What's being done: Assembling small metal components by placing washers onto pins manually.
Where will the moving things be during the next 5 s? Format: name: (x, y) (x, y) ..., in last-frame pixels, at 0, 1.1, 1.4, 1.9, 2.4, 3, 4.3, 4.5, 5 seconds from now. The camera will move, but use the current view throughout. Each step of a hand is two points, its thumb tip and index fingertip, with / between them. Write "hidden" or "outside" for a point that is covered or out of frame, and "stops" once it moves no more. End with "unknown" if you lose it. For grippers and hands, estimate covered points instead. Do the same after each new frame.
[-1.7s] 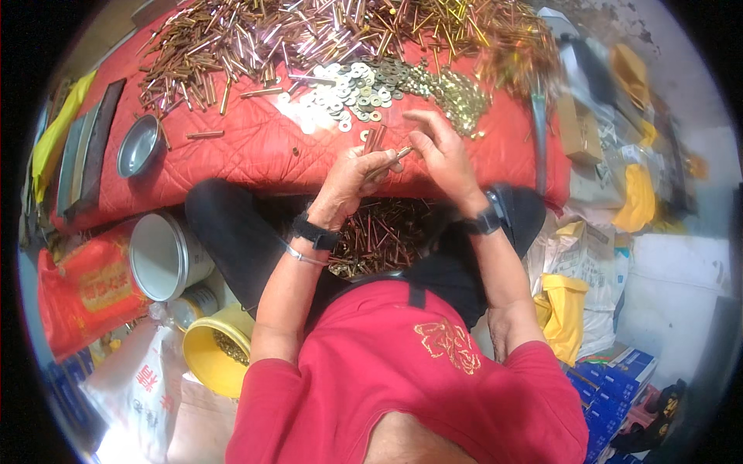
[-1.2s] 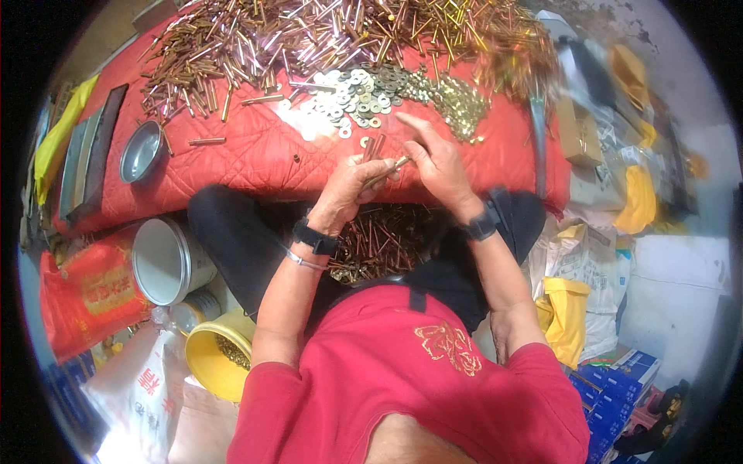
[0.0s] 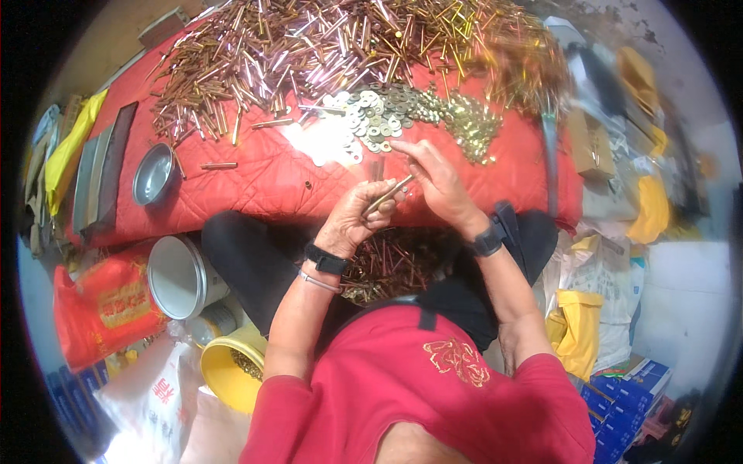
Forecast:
bunch of copper tubes: (377, 171) (315, 111) (301, 98) (335, 177) (321, 186) (318, 190) (341, 175) (320, 182) (268, 184)
brass pin: hidden hidden hidden (404, 163) (432, 165) (393, 186) (396, 185) (354, 181) hidden
copper tube: hidden hidden hidden (354, 190) (346, 190) (346, 194) (382, 178) (350, 178) (292, 175)
left hand: (389, 178)/(397, 195) (322, 114)/(320, 107) (316, 101)/(317, 102) (348, 178)/(356, 175) (343, 183)/(343, 186) (338, 188)/(346, 186) (363, 167)/(375, 166) (335, 169)/(352, 169) (282, 180)/(297, 172)
right hand: (411, 168)/(397, 146) (445, 88)/(451, 81) (452, 83)/(449, 79) (421, 161)/(415, 156) (440, 172)/(441, 166) (397, 186)/(398, 184) (409, 168)/(402, 163) (372, 143)/(355, 141) (327, 174)/(321, 167)

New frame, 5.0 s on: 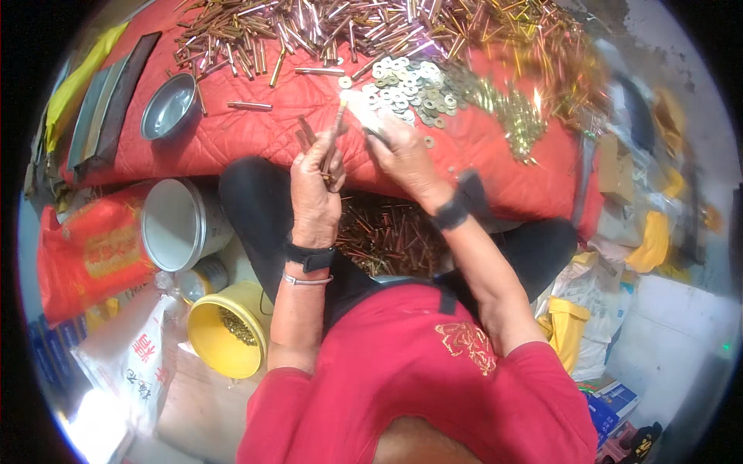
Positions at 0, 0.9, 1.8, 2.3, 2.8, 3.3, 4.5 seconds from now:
bunch of copper tubes: (306, 135) (414, 155) (416, 161) (417, 159) (413, 158) (417, 157) (435, 183)
copper tube: (336, 130) (457, 173) (455, 179) (460, 177) (453, 179) (453, 178) (460, 185)
left hand: (325, 134)/(340, 128) (438, 174)/(441, 182) (439, 181)/(437, 187) (439, 179)/(443, 187) (433, 174)/(441, 187) (436, 174)/(444, 188) (449, 187)/(443, 195)
right hand: (372, 137)/(367, 129) (476, 163)/(471, 151) (487, 165)/(470, 172) (477, 160)/(480, 131) (476, 161)/(473, 137) (473, 165)/(473, 140) (465, 167)/(457, 151)

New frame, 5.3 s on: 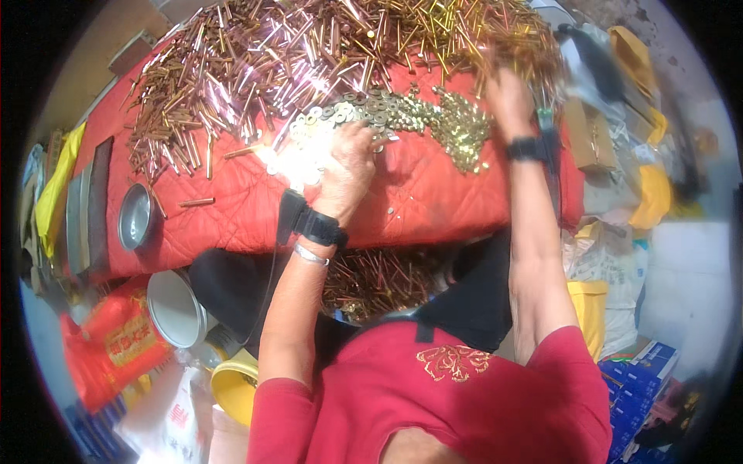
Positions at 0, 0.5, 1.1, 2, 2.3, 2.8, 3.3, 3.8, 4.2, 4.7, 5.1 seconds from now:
bunch of copper tubes: (359, 177) (350, 149) (320, 160) (327, 175) (331, 185) (318, 182) (325, 184) (332, 185) (337, 186) (343, 195) (346, 193)
brass pin: hidden (411, 136) (410, 175) (394, 169) (389, 180) (374, 190) hidden hidden hidden hidden hidden
copper tube: hidden hidden hidden (347, 170) (371, 185) (358, 186) (336, 198) (346, 191) (371, 180) (382, 194) (382, 195)
left hand: (370, 145)/(374, 134) (360, 161)/(367, 154) (329, 159)/(346, 156) (343, 176)/(345, 170) (359, 188)/(363, 193) (339, 174)/(347, 171) (331, 173)/(354, 177) (347, 177)/(362, 183) (359, 187)/(375, 197) (367, 198)/(378, 214) (369, 197)/(376, 214)
right hand: (492, 79)/(496, 80) (416, 144)/(420, 138) (417, 177)/(415, 175) (404, 178)/(398, 165) (402, 188)/(394, 176) (379, 191)/(374, 182) (450, 134)/(450, 130) (443, 124)/(443, 124) (394, 168)/(381, 160) (396, 182)/(390, 172) (395, 172)/(391, 155)

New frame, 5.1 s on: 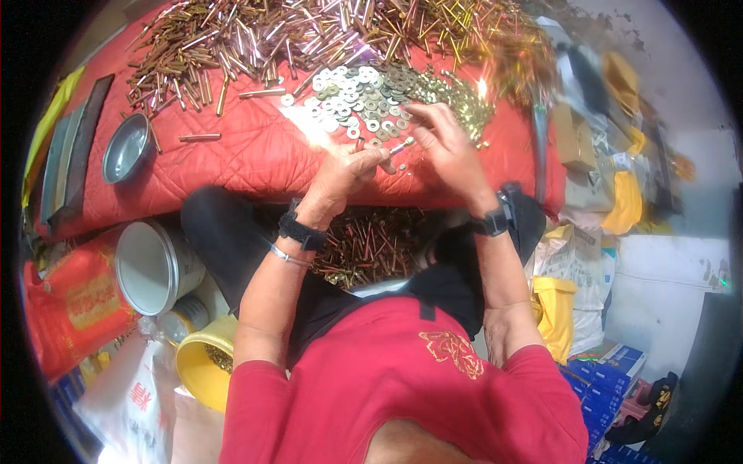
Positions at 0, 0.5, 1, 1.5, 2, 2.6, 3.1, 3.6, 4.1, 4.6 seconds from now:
brass pin: hidden hidden hidden hidden hidden hidden hidden (425, 127) (422, 154) (420, 157)
copper tube: hidden hidden hidden hidden hidden hidden (391, 172) (368, 158) (345, 144) (363, 134)
left hand: (383, 150)/(386, 169) (387, 155)/(390, 172) (386, 150)/(389, 170) (383, 155)/(388, 173) (383, 159)/(386, 175) (369, 151)/(378, 131) (388, 170)/(399, 148) (389, 151)/(392, 135) (346, 128)/(357, 125) (349, 132)/(356, 120)
right hand: (415, 127)/(412, 113) (407, 131)/(407, 108) (404, 134)/(403, 109) (400, 140)/(396, 116) (396, 140)/(389, 123) (454, 59)/(462, 59) (468, 115)/(475, 110) (437, 138)/(432, 128) (428, 153)/(427, 152) (426, 160)/(418, 151)

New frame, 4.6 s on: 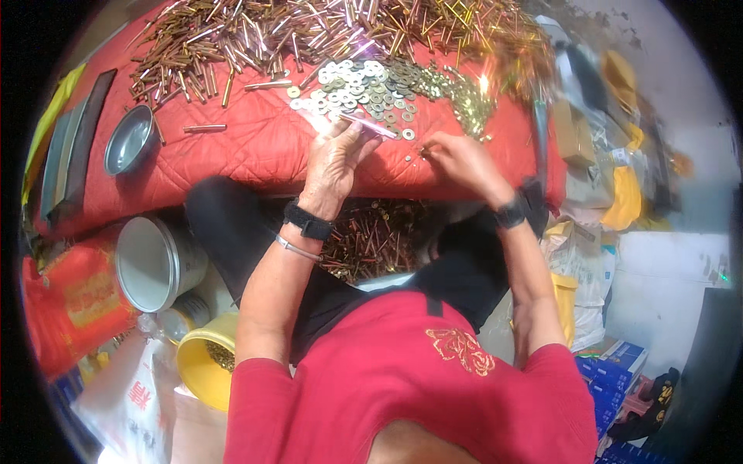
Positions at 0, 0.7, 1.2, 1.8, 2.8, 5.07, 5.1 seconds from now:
brass pin: (425, 150) (404, 123) (402, 139) hidden hidden hidden hidden
copper tube: (369, 125) (383, 127) (384, 133) (346, 137) (391, 131) (391, 143) (392, 146)
left hand: (356, 123)/(361, 113) (379, 134)/(388, 130) (367, 121)/(370, 119) (343, 120)/(355, 123) (381, 132)/(387, 137) (388, 142)/(389, 148) (388, 142)/(388, 148)
right hand: (431, 152)/(422, 144) (423, 131)/(412, 116) (410, 144)/(402, 137) (452, 113)/(458, 112) (406, 131)/(399, 115) (405, 128)/(399, 107) (404, 128)/(398, 109)

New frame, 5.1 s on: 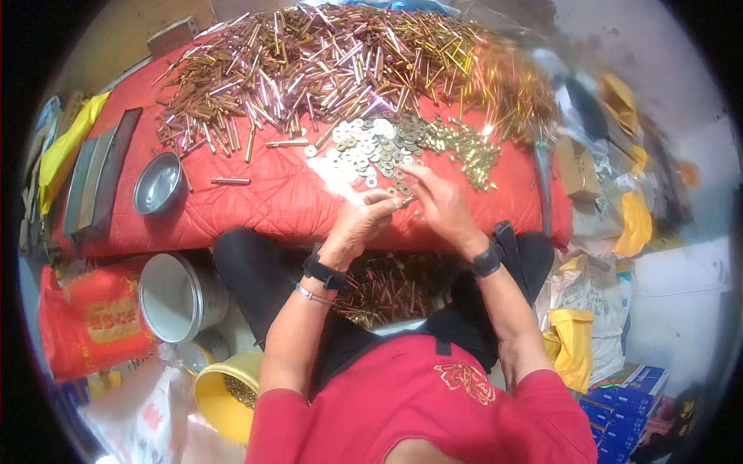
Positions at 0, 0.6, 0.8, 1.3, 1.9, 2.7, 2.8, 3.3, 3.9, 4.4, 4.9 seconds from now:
brass pin: hidden hidden hidden hidden hidden (446, 151) (449, 167) (426, 190) (408, 183) (414, 166) (414, 179)
handful of copper tubes: hidden hidden hidden hidden hidden hidden hidden (296, 129) (310, 163) (351, 164) (362, 169)
copper tube: hidden hidden hidden hidden hidden hidden hidden hidden (339, 151) (383, 170) (396, 185)
left hand: (398, 199)/(399, 204) (397, 201)/(399, 205) (394, 200)/(397, 204) (385, 188)/(388, 193) (350, 131)/(342, 115) (333, 107)/(327, 100) (331, 111)/(326, 99) (300, 111)/(304, 114) (333, 155)/(336, 145) (369, 173)/(381, 176) (382, 188)/(386, 191)
right hand: (411, 186)/(406, 167) (412, 183)/(410, 164) (408, 181)/(403, 162) (411, 181)/(400, 162) (457, 114)/(461, 114) (453, 153)/(452, 150) (455, 167)/(458, 163) (433, 195)/(430, 188) (421, 187)/(420, 184) (423, 172)/(417, 163) (429, 185)/(418, 173)

